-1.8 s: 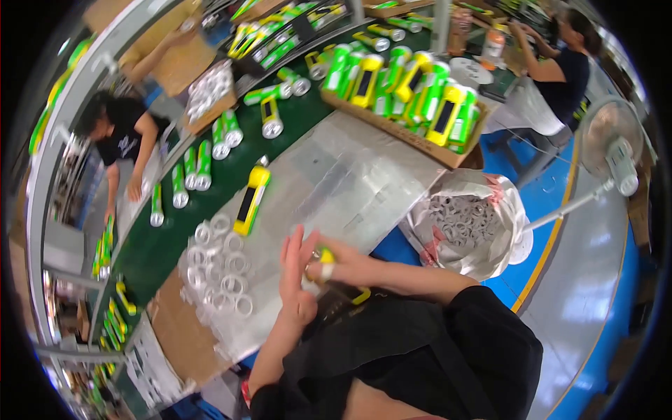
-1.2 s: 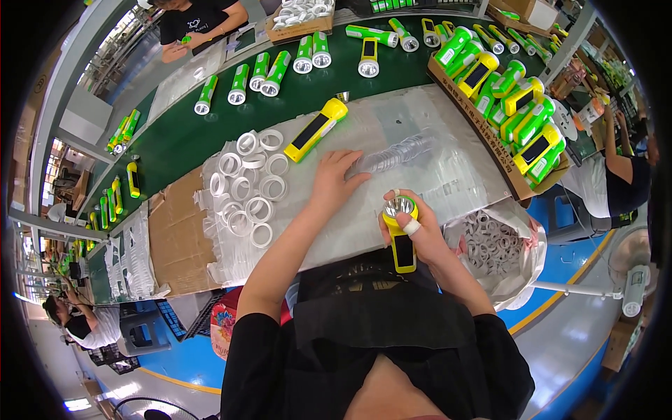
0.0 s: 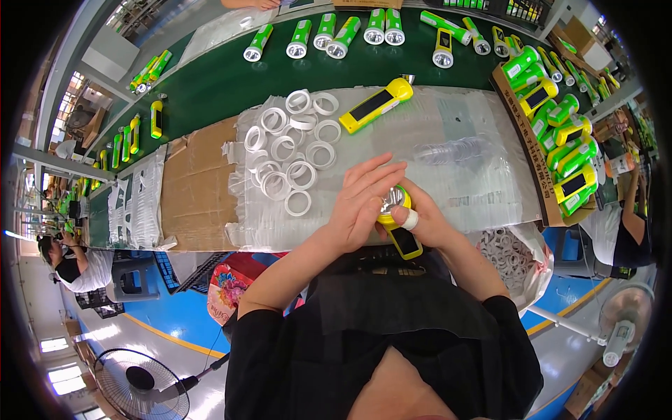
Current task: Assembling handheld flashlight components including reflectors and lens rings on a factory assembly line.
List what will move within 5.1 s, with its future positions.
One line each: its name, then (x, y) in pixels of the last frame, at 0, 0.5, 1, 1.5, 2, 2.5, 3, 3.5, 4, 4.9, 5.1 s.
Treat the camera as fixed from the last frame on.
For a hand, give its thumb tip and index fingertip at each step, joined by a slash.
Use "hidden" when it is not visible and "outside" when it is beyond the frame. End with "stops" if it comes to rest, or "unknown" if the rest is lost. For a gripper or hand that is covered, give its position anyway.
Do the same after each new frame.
yellow and green flashlight: (400, 223) (398, 224) (384, 218) (381, 172) (388, 173) (400, 181) (412, 193) (404, 191) (359, 180) (219, 51) (219, 51)
yellow and green flashlight: (376, 105) (376, 105) (376, 105) (376, 105) (376, 105) (376, 105) (376, 105) (376, 105) (376, 105) (377, 111) (389, 100)
white plastic lens ring: hidden hidden hidden hidden (369, 138) (387, 143) (417, 149) (417, 138) (369, 151) (190, 88) (190, 88)
clear plastic lens: (391, 199) (391, 206) (387, 190) (383, 146) (371, 141) (387, 143) (417, 148) (417, 136) (374, 148) hidden hidden
left hand: (380, 198)/(401, 173) (376, 204)/(400, 174) (369, 187)/(381, 155) (328, 150)/(320, 114) (374, 168)/(372, 139) (387, 172)/(391, 140) (420, 176)/(416, 144) (419, 168)/(415, 139) (395, 165)/(382, 144) (347, 83)/(340, 55) (385, 129)/(387, 91)
right hand: (391, 207)/(375, 180) (389, 217)/(374, 186) (379, 197)/(368, 172) (373, 158)/(370, 134) (374, 155)/(367, 128) (398, 157)/(397, 113) (431, 168)/(421, 140) (412, 156)/(431, 127) (363, 198)/(372, 176) (399, 98)/(420, 115) (398, 93)/(407, 111)

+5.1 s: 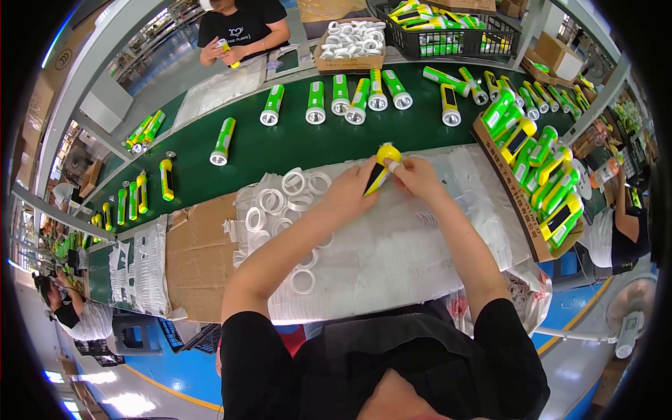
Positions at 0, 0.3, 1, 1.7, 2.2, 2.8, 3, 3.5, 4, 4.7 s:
yellow and green flashlight: (379, 171) (406, 231) (405, 299) (436, 275) (408, 285) (390, 258) (381, 247) (377, 252) (375, 246) (389, 252)
white plastic lens ring: (320, 229) (320, 229) (320, 229) (320, 229) (320, 229) (345, 216) (355, 210) (389, 192) (368, 180) (389, 228)
clear plastic lens: hidden hidden hidden hidden (403, 264) (387, 238) (377, 228) (373, 229) (369, 230) (390, 230)
left hand: (377, 200)/(377, 162) (382, 215)/(369, 183) (415, 280)/(425, 264) (411, 235)/(413, 207) (393, 272)/(408, 247) (355, 245)/(347, 214) (329, 241)/(323, 214) (391, 215)/(376, 199) (377, 210)/(364, 197) (388, 256)/(386, 230)
right hand: (387, 163)/(396, 178) (412, 213)/(396, 198) (396, 274)/(384, 255) (442, 251)/(429, 235) (399, 271)/(385, 248) (386, 249)/(371, 229) (377, 238)/(368, 215) (363, 249)/(356, 222) (362, 246)/(356, 219) (401, 239)/(393, 205)

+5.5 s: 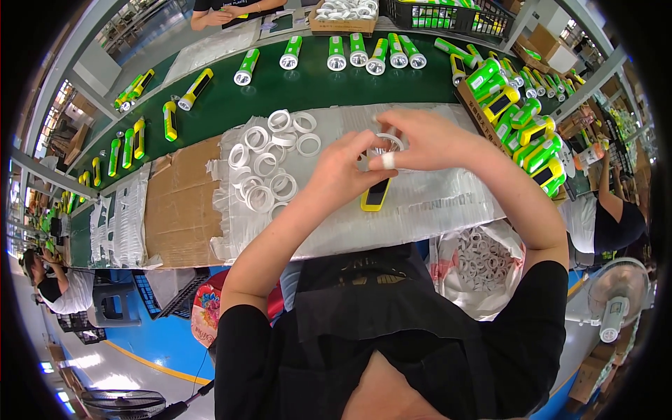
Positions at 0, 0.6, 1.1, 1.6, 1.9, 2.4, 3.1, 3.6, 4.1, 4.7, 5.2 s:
yellow and green flashlight: (378, 182) (374, 176) (301, 134) (285, 63) stops
yellow and green flashlight: (170, 121) (170, 121) (170, 121) (170, 121) (170, 118) (316, 123) (387, 237) (404, 236) (431, 213) (398, 209) (367, 194)
white plastic lens ring: (385, 149) (373, 154) (278, 111) (285, 73) stops
clear plastic lens: (385, 149) (374, 153) (278, 110) hidden hidden hidden hidden hidden hidden hidden hidden
clear plastic lens: hidden hidden hidden hidden hidden hidden hidden hidden (389, 164) (385, 188) (363, 176)
left hand: (388, 172)/(381, 147) (384, 171)/(368, 151) (289, 111)/(286, 89) (240, 76)/(226, 69) (181, 132)/(170, 120) (299, 168)/(284, 140) (367, 192)/(380, 185) (402, 215)/(407, 188) (395, 172)/(394, 146) (376, 193)/(390, 173) (343, 174)/(357, 153)
right hand: (380, 160)/(400, 138) (351, 197)/(358, 174) (338, 162)/(338, 136) (349, 160)/(350, 145) (345, 158)/(346, 148) (348, 131)/(338, 127) (372, 227)/(357, 209) (389, 208)/(377, 188) (430, 182)/(416, 172) (382, 194)/(369, 179) (360, 178)/(349, 160)

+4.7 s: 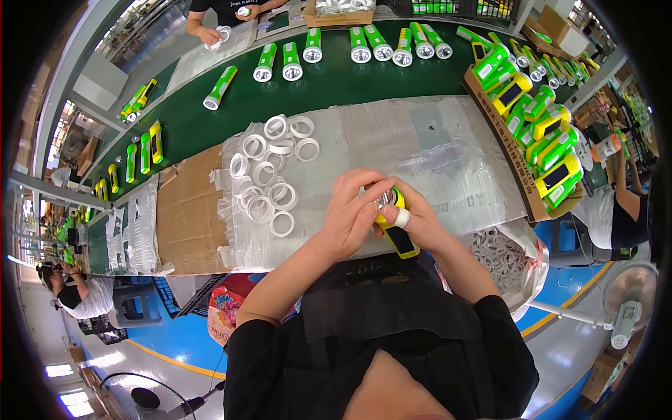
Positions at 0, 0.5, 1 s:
yellow and green flashlight: (396, 224) (359, 212) (363, 177)
clear plastic lens: (385, 197) (362, 184) (370, 152)
left hand: (376, 204)/(391, 181) (342, 184)/(355, 161) (310, 151)/(323, 128)
right hand: (382, 204)/(371, 186) (359, 187)/(348, 168) (363, 159)/(356, 139)

